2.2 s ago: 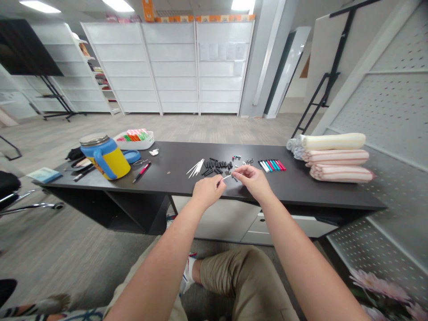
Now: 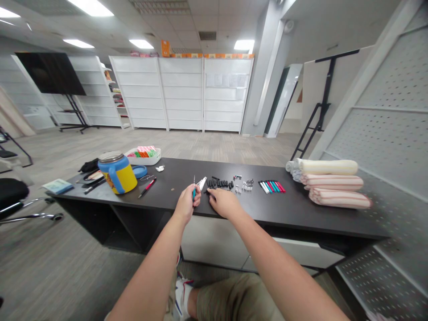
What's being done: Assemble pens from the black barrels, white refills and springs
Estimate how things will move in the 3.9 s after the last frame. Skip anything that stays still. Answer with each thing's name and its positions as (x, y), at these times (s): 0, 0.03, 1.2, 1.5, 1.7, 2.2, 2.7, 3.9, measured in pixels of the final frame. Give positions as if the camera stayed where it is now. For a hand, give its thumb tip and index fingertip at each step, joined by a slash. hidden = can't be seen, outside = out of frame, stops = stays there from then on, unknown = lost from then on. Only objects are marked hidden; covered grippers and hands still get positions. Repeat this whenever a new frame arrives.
teal pen barrel: (195, 193) (194, 193) (204, 198) (207, 200) stops
white pen refill: (195, 182) (194, 181) (212, 190) (215, 193) (215, 193) (216, 194) hidden hidden
black pen front section: (207, 192) (206, 191) (224, 185) (224, 188) (223, 189) (223, 188) (215, 197) (214, 201)
left hand: (196, 186)/(199, 192) (196, 186)/(198, 192) (210, 196)/(210, 201) (213, 198)/(211, 204) (213, 199)/(212, 204) (213, 199)/(213, 203) (212, 201)/(214, 200) (211, 203)/(213, 201)
right hand: (211, 197)/(208, 191) (211, 197)/(208, 191) (227, 187)/(224, 185) (227, 186)/(227, 186) (227, 186)/(227, 186) (226, 186)/(226, 185) (217, 197)/(218, 195) (215, 200)/(216, 203)

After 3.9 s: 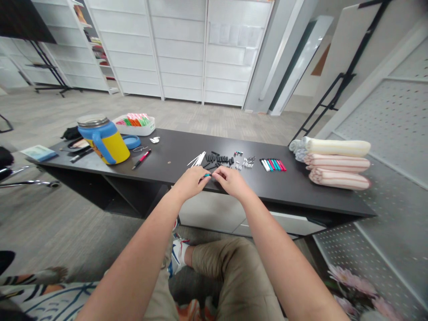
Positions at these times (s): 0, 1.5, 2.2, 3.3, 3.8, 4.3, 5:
teal pen barrel: (207, 176) (210, 172) (211, 172) (191, 167) (198, 165) (195, 169) (199, 170)
black pen front section: (213, 176) (213, 172) hidden (184, 155) (202, 163) (200, 168) hidden
black pen grip sleeve: hidden hidden hidden (218, 167) (215, 164) (210, 169) (208, 169)
left hand: (209, 178)/(211, 177) (210, 175)/(211, 175) (210, 175)/(211, 173) (190, 160)/(188, 156) (201, 167)/(205, 162) (198, 171)/(202, 167) (200, 173)/(203, 171)
right hand: (214, 175)/(215, 179) (215, 172)/(215, 180) (215, 173)/(215, 179) (218, 168)/(219, 167) (217, 166)/(217, 164) (217, 167)/(213, 163) (215, 169)/(211, 167)

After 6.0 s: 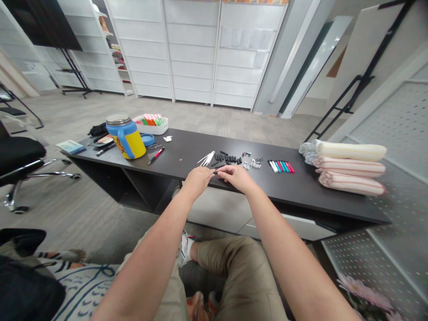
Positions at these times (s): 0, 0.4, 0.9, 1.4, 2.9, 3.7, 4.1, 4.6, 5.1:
teal pen barrel: (211, 173) (213, 174) (199, 172) (199, 173) (206, 176) (207, 176) (211, 167) (210, 163) (205, 163)
black pen grip sleeve: (217, 173) (218, 172) (214, 170) (215, 172) (218, 175) (219, 174) (220, 165) (204, 159) (207, 177)
left hand: (213, 176)/(217, 173) (215, 175)/(218, 166) (208, 173)/(208, 172) (210, 175)/(210, 174) (217, 178)/(218, 174) (217, 176)/(217, 174) (214, 170)/(212, 167) (215, 161)/(213, 160) (207, 156)/(211, 160)
right hand: (218, 174)/(216, 174) (218, 175)/(217, 174) (222, 169)/(221, 168) (220, 172)/(221, 169) (221, 176)/(222, 172) (220, 175)/(222, 171) (258, 163)/(256, 163) (264, 164)/(260, 161) (262, 165)/(260, 164)

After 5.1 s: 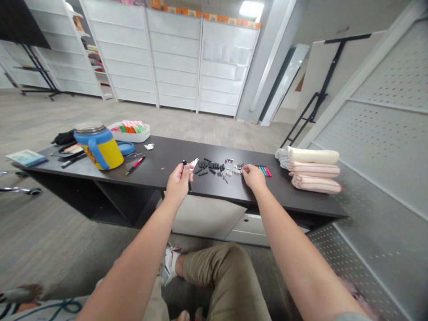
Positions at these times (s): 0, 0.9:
teal pen barrel: (187, 173) (210, 176)
small silver pen cap: (242, 169) (219, 176)
left hand: (188, 166)/(194, 169) (211, 179)/(211, 177)
right hand: (244, 171)/(242, 171) (219, 178)/(219, 176)

